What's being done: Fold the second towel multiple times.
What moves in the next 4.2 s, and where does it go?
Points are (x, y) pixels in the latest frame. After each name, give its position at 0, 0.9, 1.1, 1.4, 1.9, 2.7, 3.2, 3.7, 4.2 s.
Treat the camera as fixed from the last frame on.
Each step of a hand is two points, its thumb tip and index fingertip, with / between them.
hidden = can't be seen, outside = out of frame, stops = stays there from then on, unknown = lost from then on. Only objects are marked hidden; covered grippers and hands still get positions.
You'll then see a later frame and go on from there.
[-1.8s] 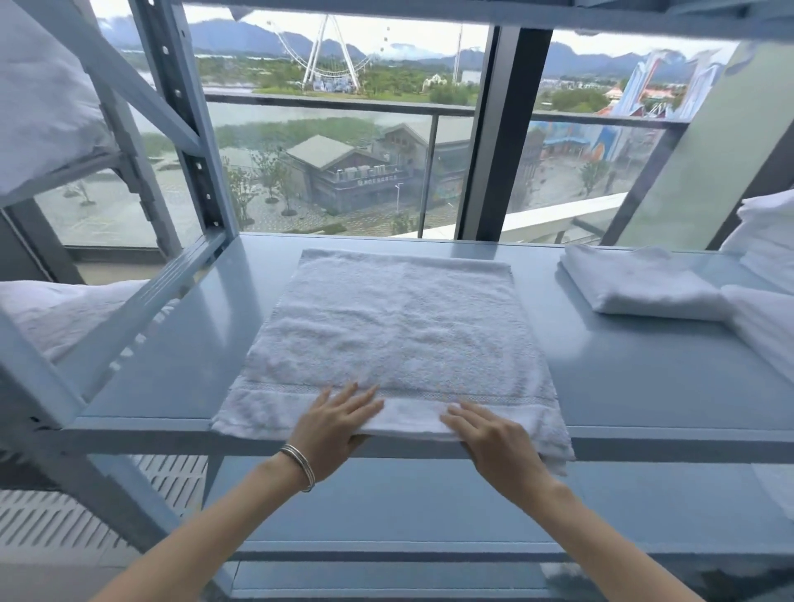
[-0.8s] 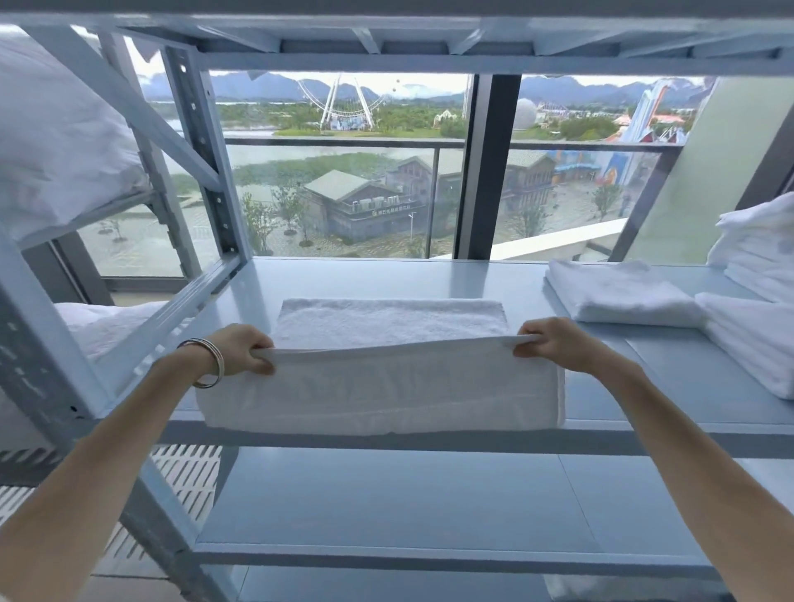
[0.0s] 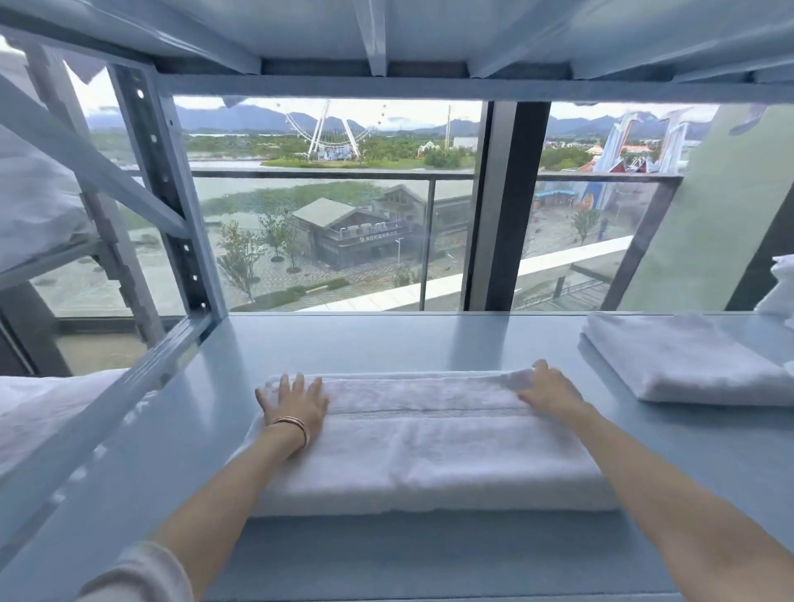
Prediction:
white terry towel: (428, 444) (408, 459) (416, 464) (419, 469) (482, 534) (507, 531) outside outside (503, 525)
left hand: (321, 395)/(316, 378) (445, 476)/(428, 437) (397, 484)/(380, 438) (369, 486)/(344, 444) outside/(482, 586) outside outside outside (433, 440)/(419, 431)
right hand: (522, 395)/(535, 378) (431, 458)/(429, 428) (532, 445)/(520, 417) (437, 504)/(433, 468) outside/(488, 568) outside outside outside (597, 501)/(598, 468)

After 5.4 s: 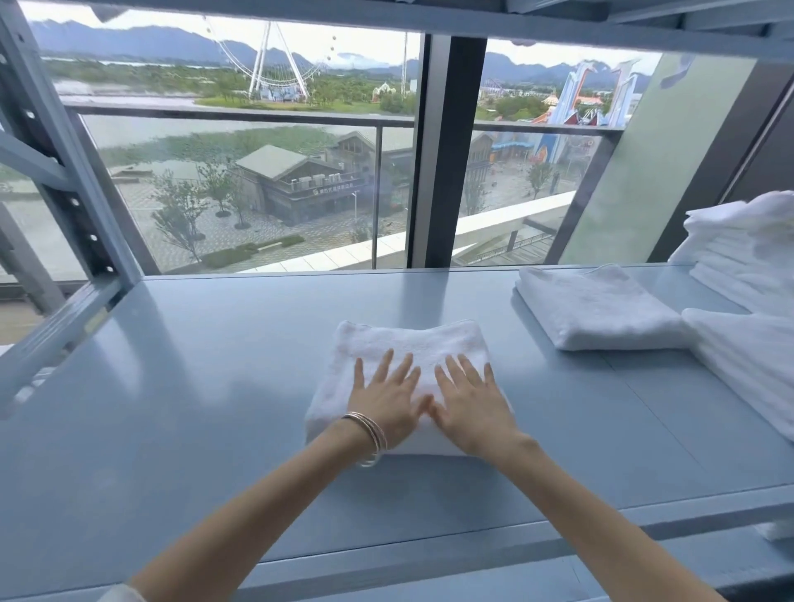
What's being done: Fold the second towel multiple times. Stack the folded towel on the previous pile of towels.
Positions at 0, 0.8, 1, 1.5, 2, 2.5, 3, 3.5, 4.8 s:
white terry towel: (409, 382) (418, 388) (420, 407) (420, 417) (413, 422) (440, 421) (454, 414) (513, 425) (672, 214)
left hand: (423, 387)/(414, 357) (399, 368)/(388, 340) (400, 384)/(387, 352) (366, 406)/(359, 371) (463, 464)/(463, 425) (440, 444)/(430, 404) (446, 509)/(459, 425) (460, 490)/(502, 440) (574, 272)/(596, 251)
right hand: (425, 394)/(439, 359) (446, 367)/(452, 343) (447, 381)/(455, 354) (480, 415)/(495, 386) (495, 391)/(498, 368) (488, 433)/(486, 408) (485, 521)/(487, 446) (578, 479)/(556, 424) (718, 270)/(712, 244)

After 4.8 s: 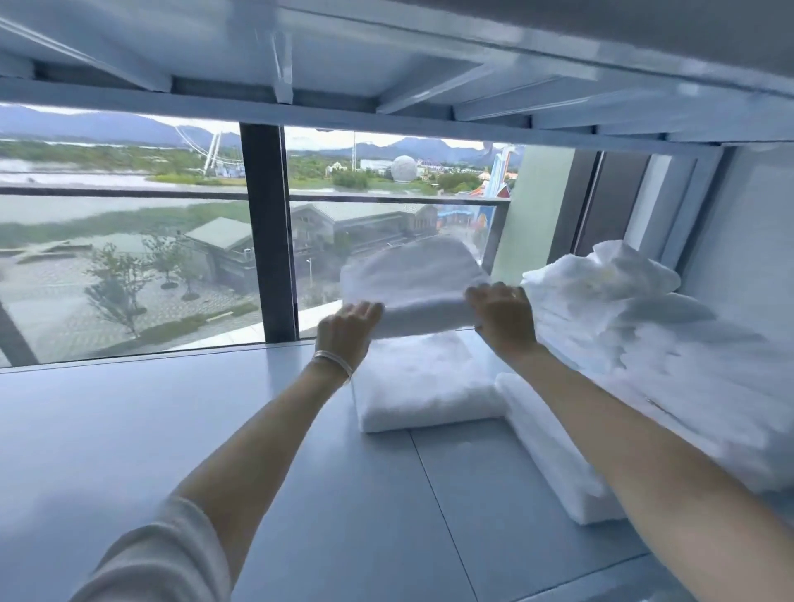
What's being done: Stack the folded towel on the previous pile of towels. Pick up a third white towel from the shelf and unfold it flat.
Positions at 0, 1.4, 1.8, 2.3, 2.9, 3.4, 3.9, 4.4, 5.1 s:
white terry towel: (416, 285) (460, 365) stops
white terry towel with label: (602, 279) (596, 280) (591, 277) (589, 274) (465, 302) (343, 387) (348, 413) (355, 412) (76, 498)
left hand: (353, 348)/(370, 324) (589, 335)/(580, 295) (584, 312)/(585, 277) (573, 315)/(575, 266) (450, 276)/(445, 234) (284, 387)/(269, 403) (377, 404)/(377, 349) (374, 358)/(370, 337) (12, 419)/outside
right hand: (493, 336)/(480, 311) (642, 319)/(636, 281) (627, 302)/(628, 249) (614, 265)/(612, 252) (461, 264)/(470, 230) (356, 404)/(343, 363) (422, 405)/(405, 354) (429, 343)/(432, 331) (109, 388)/(110, 367)

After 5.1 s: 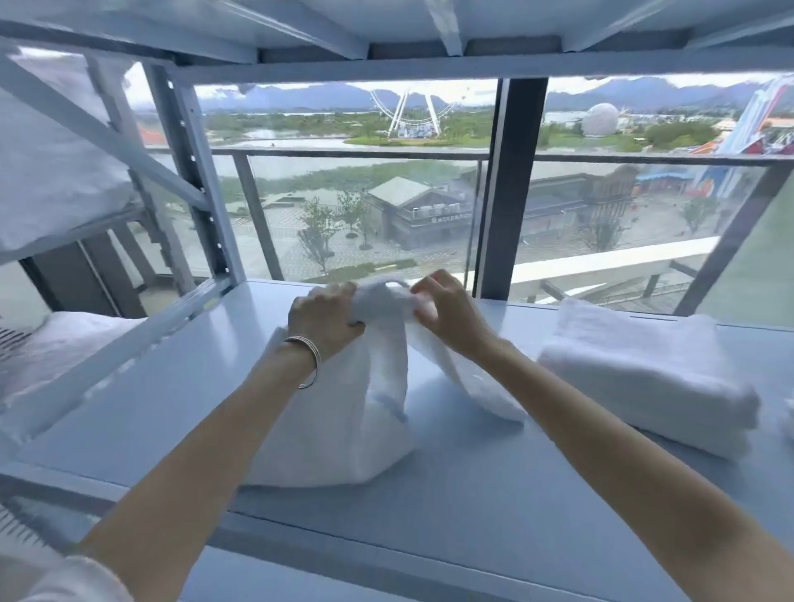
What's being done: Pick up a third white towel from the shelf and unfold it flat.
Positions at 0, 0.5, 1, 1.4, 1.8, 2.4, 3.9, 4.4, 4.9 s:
white terry towel with label: (366, 385) (323, 414) (312, 410) (300, 397) (303, 366) (345, 386) (294, 391) (339, 432) (334, 414)
left hand: (362, 320)/(353, 286) (327, 384)/(328, 373) (298, 373)/(305, 353) (291, 400)/(320, 371) (341, 375)/(348, 349) (244, 339)/(270, 326) (204, 397)/(196, 374) (263, 381)/(276, 362) (232, 396)/(231, 372)
right hand: (417, 311)/(417, 295) (373, 390)/(374, 373) (391, 372)/(390, 375) (318, 386)/(320, 383) (387, 400)/(390, 383) (299, 385)/(292, 356) (250, 361)/(245, 348) (326, 381)/(329, 377) (325, 372)/(311, 370)

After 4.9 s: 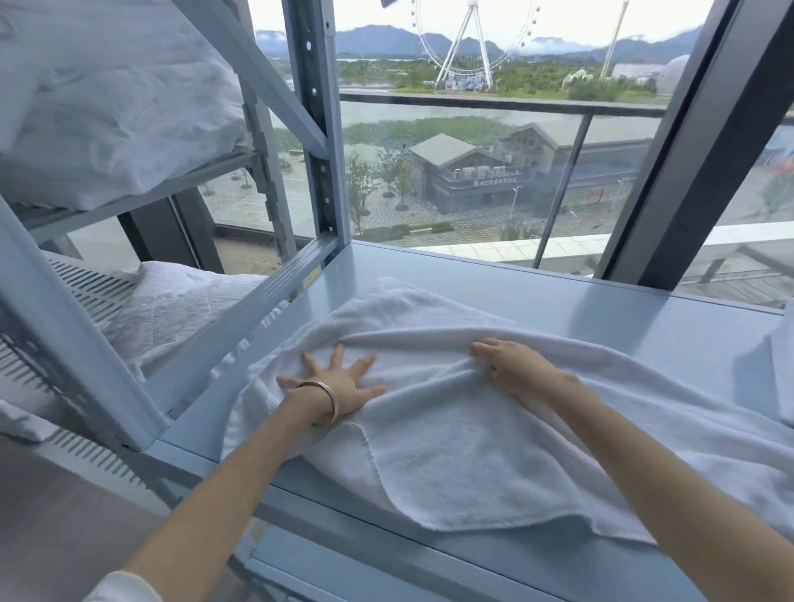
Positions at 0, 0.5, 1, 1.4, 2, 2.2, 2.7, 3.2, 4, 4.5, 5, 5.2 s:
white terry towel with label: (509, 422) (527, 439) (531, 451) (533, 442) (509, 422) (499, 412) (495, 413) (515, 428) (518, 416) (532, 411) (542, 421) (534, 420)
left hand: (385, 387)/(372, 355) (404, 351)/(385, 321) (445, 357)/(449, 361) (377, 311)/(373, 308) (400, 377)/(388, 345) (351, 450)/(374, 389) (389, 428)/(386, 383) (511, 461)/(538, 398) (532, 525)/(607, 437) (642, 461)/(705, 404) (751, 584)/(742, 539) (696, 547)/(688, 531)
right hand: (495, 369)/(471, 364) (457, 375)/(444, 343) (461, 371)/(455, 360) (465, 374)/(443, 336) (418, 376)/(421, 350) (408, 425)/(405, 383) (421, 442)/(419, 406) (653, 490)/(649, 476) (730, 483)/(746, 480) (724, 362)/(723, 318) outside (791, 517)/(776, 491)

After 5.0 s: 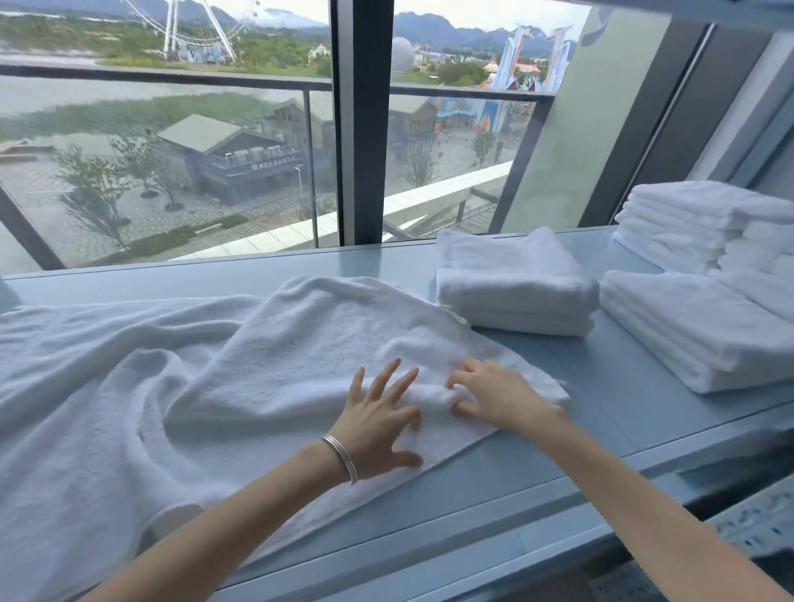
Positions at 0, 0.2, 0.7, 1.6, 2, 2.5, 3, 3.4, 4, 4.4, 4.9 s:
white terry towel with label: (254, 410) (241, 414) (199, 417) (228, 425) (238, 446) (257, 457) (316, 461) (303, 467) (120, 477) (117, 462) (212, 450)
left hand: (419, 458)/(415, 426) (383, 452)/(379, 443) (340, 484)/(344, 464) (388, 393)/(389, 380) (382, 420)/(377, 376) (372, 453)/(350, 454) (460, 353)/(462, 398) (486, 305)/(458, 336) outside (119, 504)/(148, 440) (251, 442)/(267, 423)
right hand: (450, 405)/(446, 383) (438, 394)/(432, 379) (421, 479)/(384, 448) (428, 464)/(405, 402) (454, 400)/(443, 399) (446, 403)/(447, 403) (497, 237)/(504, 256) (490, 204)/(485, 222) (63, 280)/(10, 256) (195, 487)/(207, 429) (282, 360)/(277, 347)

